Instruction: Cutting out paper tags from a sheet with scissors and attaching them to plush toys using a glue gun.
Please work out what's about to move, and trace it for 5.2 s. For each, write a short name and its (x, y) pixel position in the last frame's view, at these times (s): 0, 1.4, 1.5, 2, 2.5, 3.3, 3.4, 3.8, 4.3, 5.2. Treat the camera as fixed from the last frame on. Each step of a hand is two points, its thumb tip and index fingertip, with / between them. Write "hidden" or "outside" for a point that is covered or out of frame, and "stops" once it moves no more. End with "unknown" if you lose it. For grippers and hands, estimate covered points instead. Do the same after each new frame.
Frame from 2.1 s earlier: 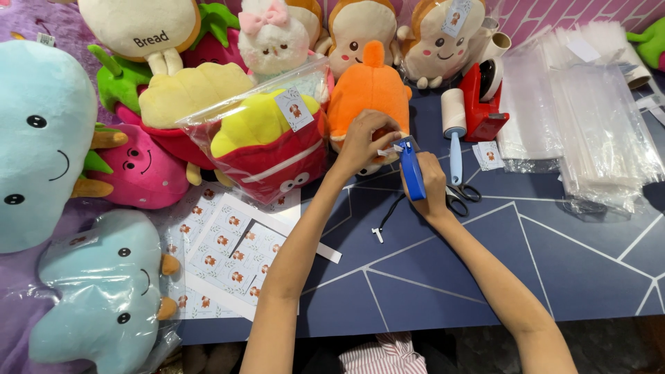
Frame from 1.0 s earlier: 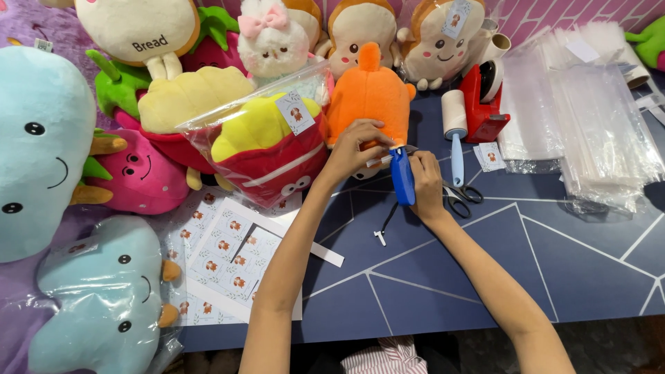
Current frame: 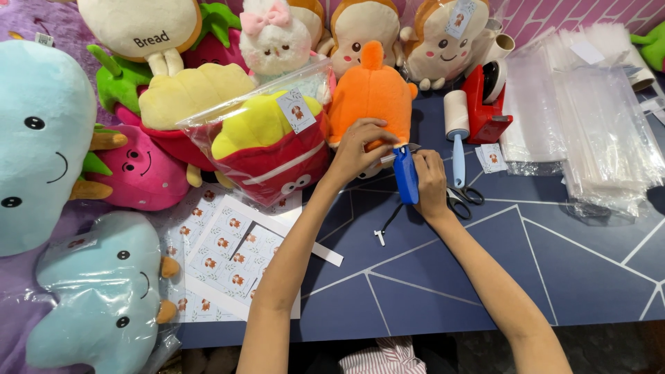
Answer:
blue tagging gun: (406, 176) (409, 174) (410, 174) (409, 174) (409, 174) (410, 174) (410, 175) (409, 176) (413, 183) (433, 184)
small printed paper tag: (412, 146) (411, 144) (412, 145) (413, 145) (414, 146) (415, 146) (415, 146) (414, 147) (408, 148) (391, 150)
left hand: (393, 147)/(396, 140) (391, 146)/(394, 142) (391, 145)/(394, 141) (391, 146)/(397, 141) (387, 148)/(396, 142) (395, 144)/(398, 139) (396, 144)/(397, 139) (393, 139)/(394, 136) (389, 136)/(389, 132) (381, 129)/(383, 129)
right hand: (405, 163)/(410, 160) (410, 158)/(413, 162) (413, 159)/(417, 165) (416, 159)/(419, 170) (418, 159)/(417, 168) (418, 160)/(416, 167) (419, 160)/(415, 167) (411, 161)/(413, 164) (415, 164)/(416, 166) (417, 170)/(427, 167)

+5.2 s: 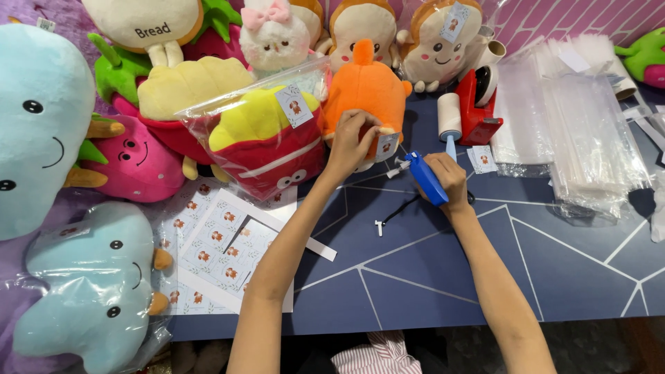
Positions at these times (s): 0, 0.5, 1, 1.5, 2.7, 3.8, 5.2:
blue tagging gun: (427, 180) (443, 167) (508, 163) (515, 201) (517, 208) stops
orange plush dog: (365, 101) (367, 101) (367, 103) (368, 103) (372, 110) (376, 115) (371, 110)
small printed paper tag: (387, 146) (390, 151) (387, 155) (389, 156) (393, 157) (412, 155) (400, 150)
black-handled scissors: (447, 179) (447, 179) (447, 179) (447, 179) (447, 179) (447, 179) (448, 198)
left hand: (378, 126)/(379, 126) (384, 133)/(388, 128) (383, 137)/(390, 134) (384, 136)/(387, 136) (354, 141)/(366, 126) (353, 130)/(355, 130) (345, 137)/(350, 129)
right hand: (412, 167)/(421, 165) (429, 151)/(433, 156) (485, 147)/(500, 148) (514, 190)/(517, 197) (398, 165)/(403, 136) (416, 136)/(412, 128) (447, 201)/(450, 197)

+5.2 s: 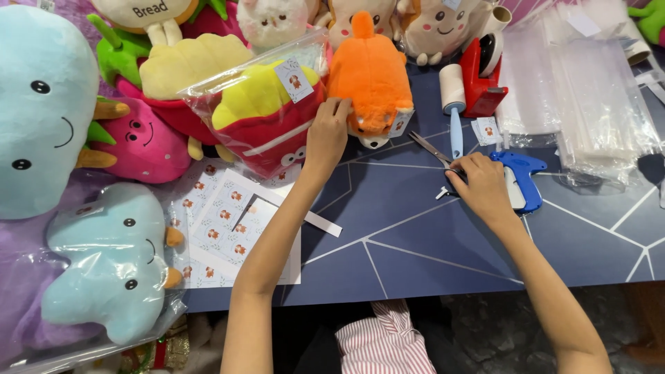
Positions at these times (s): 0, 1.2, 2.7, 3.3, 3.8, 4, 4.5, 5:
black-handled scissors: (445, 160) (434, 152) (454, 150) stops
left hand: (344, 111)/(349, 102) (337, 116)/(347, 100) (338, 116)/(347, 99) (338, 114)/(345, 103) (340, 113)/(341, 108) (345, 115)/(343, 107) (383, 87)/(385, 82) (474, 83)/(480, 73)
right hand: (449, 173)/(452, 169) (427, 150)/(437, 135) (446, 144)/(455, 137) (432, 138)/(441, 124) (393, 132)/(407, 94) (409, 134)/(418, 102) (475, 137)/(468, 128) (625, 131)/(639, 123)

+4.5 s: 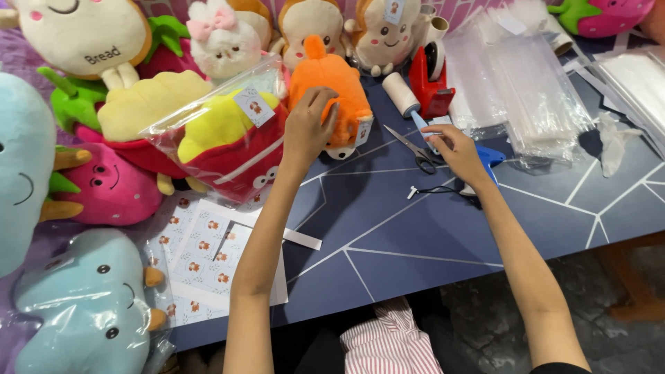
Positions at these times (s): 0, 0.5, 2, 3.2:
clear plastic bag: hidden (532, 90) (550, 71) (312, 86)
left hand: (335, 103)/(337, 97) (418, 89)/(422, 79) (440, 117)/(448, 102) (290, 101)/(270, 68)
right hand: (428, 137)/(421, 129) (556, 115)/(566, 105) (582, 108)/(569, 110) (351, 98)/(333, 98)

